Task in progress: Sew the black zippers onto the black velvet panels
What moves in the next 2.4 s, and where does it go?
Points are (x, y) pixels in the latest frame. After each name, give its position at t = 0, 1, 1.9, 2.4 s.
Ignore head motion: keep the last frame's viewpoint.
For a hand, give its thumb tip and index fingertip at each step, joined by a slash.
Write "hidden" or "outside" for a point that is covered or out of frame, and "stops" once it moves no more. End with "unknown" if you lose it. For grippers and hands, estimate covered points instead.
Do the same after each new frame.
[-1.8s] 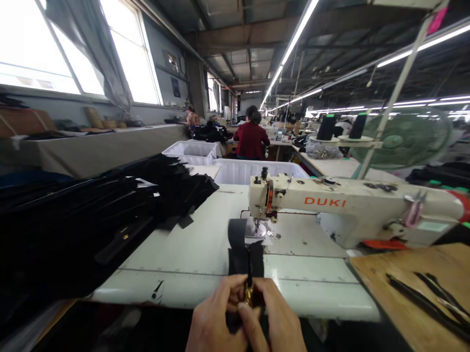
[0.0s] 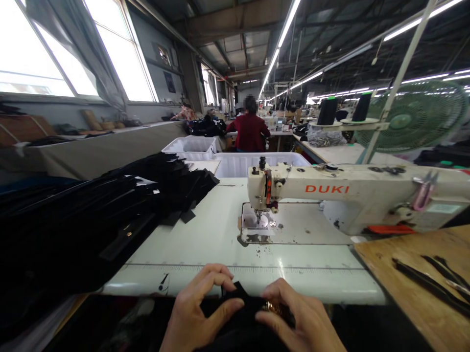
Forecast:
black fabric piece with gold zipper: (241, 323) (242, 337) (239, 332) (233, 334)
left hand: (235, 296)/(231, 298) (244, 303)/(236, 306) (254, 334)/(251, 293) (254, 314)/(254, 311)
right hand: (262, 313)/(265, 308) (259, 316)/(266, 321) (259, 324)/(270, 331) (260, 320)/(265, 322)

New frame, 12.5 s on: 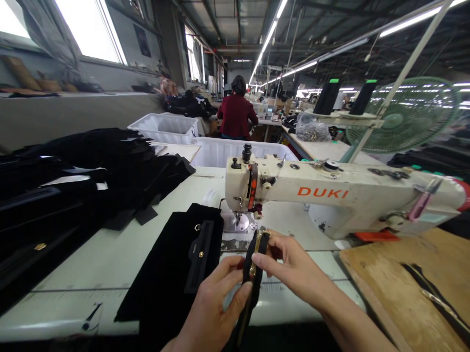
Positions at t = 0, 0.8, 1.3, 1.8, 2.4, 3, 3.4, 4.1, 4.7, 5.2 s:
black zipper with gold teeth: (251, 282) (249, 279) (244, 269) (243, 270) (243, 265) (244, 265) (244, 263) (243, 254) (244, 254) (245, 273)
black velvet panel with gold clasp: (176, 269) (176, 269) (184, 264) (204, 259) (205, 257) (206, 258) (206, 255) (207, 244) (207, 244) (200, 264)
left hand: (251, 283)/(260, 271) (252, 302)/(257, 303) (221, 223)/(220, 221) (227, 252)/(235, 230) (226, 249)/(241, 233) (226, 251)/(242, 235) (227, 253)/(241, 236) (229, 242)/(243, 228) (228, 241)/(244, 231) (239, 295)/(246, 249)
right hand: (250, 257)/(258, 264) (247, 241)/(249, 229) (245, 257)/(238, 242) (242, 268)/(237, 250) (242, 265)/(239, 247) (248, 246)/(237, 233) (248, 247)/(238, 233) (248, 239)/(239, 226) (249, 237)/(239, 226) (261, 266)/(244, 241)

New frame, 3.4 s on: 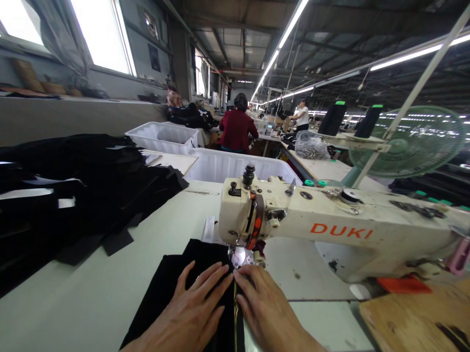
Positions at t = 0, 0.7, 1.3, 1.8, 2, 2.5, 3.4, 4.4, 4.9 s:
black zipper with gold teeth: (237, 321) (238, 304) (239, 304) (239, 341) (241, 346) (261, 299) outside (237, 316) (236, 303)
black velvet panel with gold clasp: (188, 307) (190, 287) (191, 286) (174, 342) (173, 343) (182, 330) (172, 347) (172, 347) (181, 308)
left hand: (216, 302)/(236, 278) (220, 286)/(239, 267) (218, 285)/(239, 270) outside/(241, 305) outside/(223, 351) (190, 323)/(184, 341) outside outside unknown
right hand: (244, 294)/(233, 272) (244, 280)/(234, 261) (246, 278)/(234, 261) (261, 328)/(239, 287) outside (275, 321)/(264, 324) outside unknown

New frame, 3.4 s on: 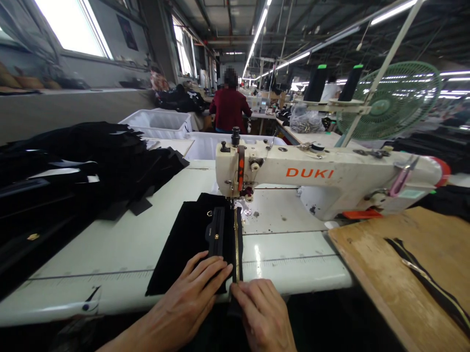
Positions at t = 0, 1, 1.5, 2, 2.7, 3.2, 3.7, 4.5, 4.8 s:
black zipper with gold teeth: (238, 254) (237, 241) (237, 236) (236, 227) (235, 237) (236, 237) (234, 236) (233, 219) (232, 210)
black velvet panel with gold clasp: (193, 245) (194, 244) (197, 233) (199, 223) (199, 223) (199, 223) (197, 224) (200, 208) (199, 201)
left hand: (208, 289)/(235, 272) (223, 284)/(246, 265) unknown

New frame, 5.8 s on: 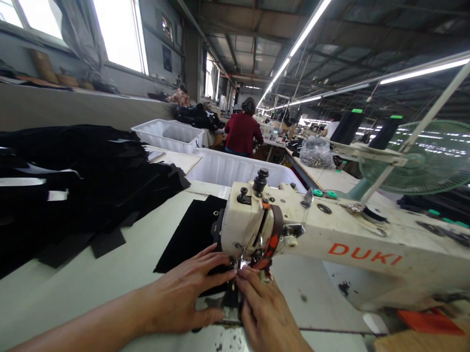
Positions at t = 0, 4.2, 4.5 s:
black zipper with gold teeth: (233, 271) (230, 304) (230, 310)
black velvet panel with gold clasp: (195, 242) (179, 298) (175, 302)
left hand: (218, 322)/(237, 273) (227, 323)/(236, 294) (222, 329)/(235, 300)
right hand: (251, 300)/(232, 276) (237, 303)/(235, 279) (235, 310)/(234, 289)

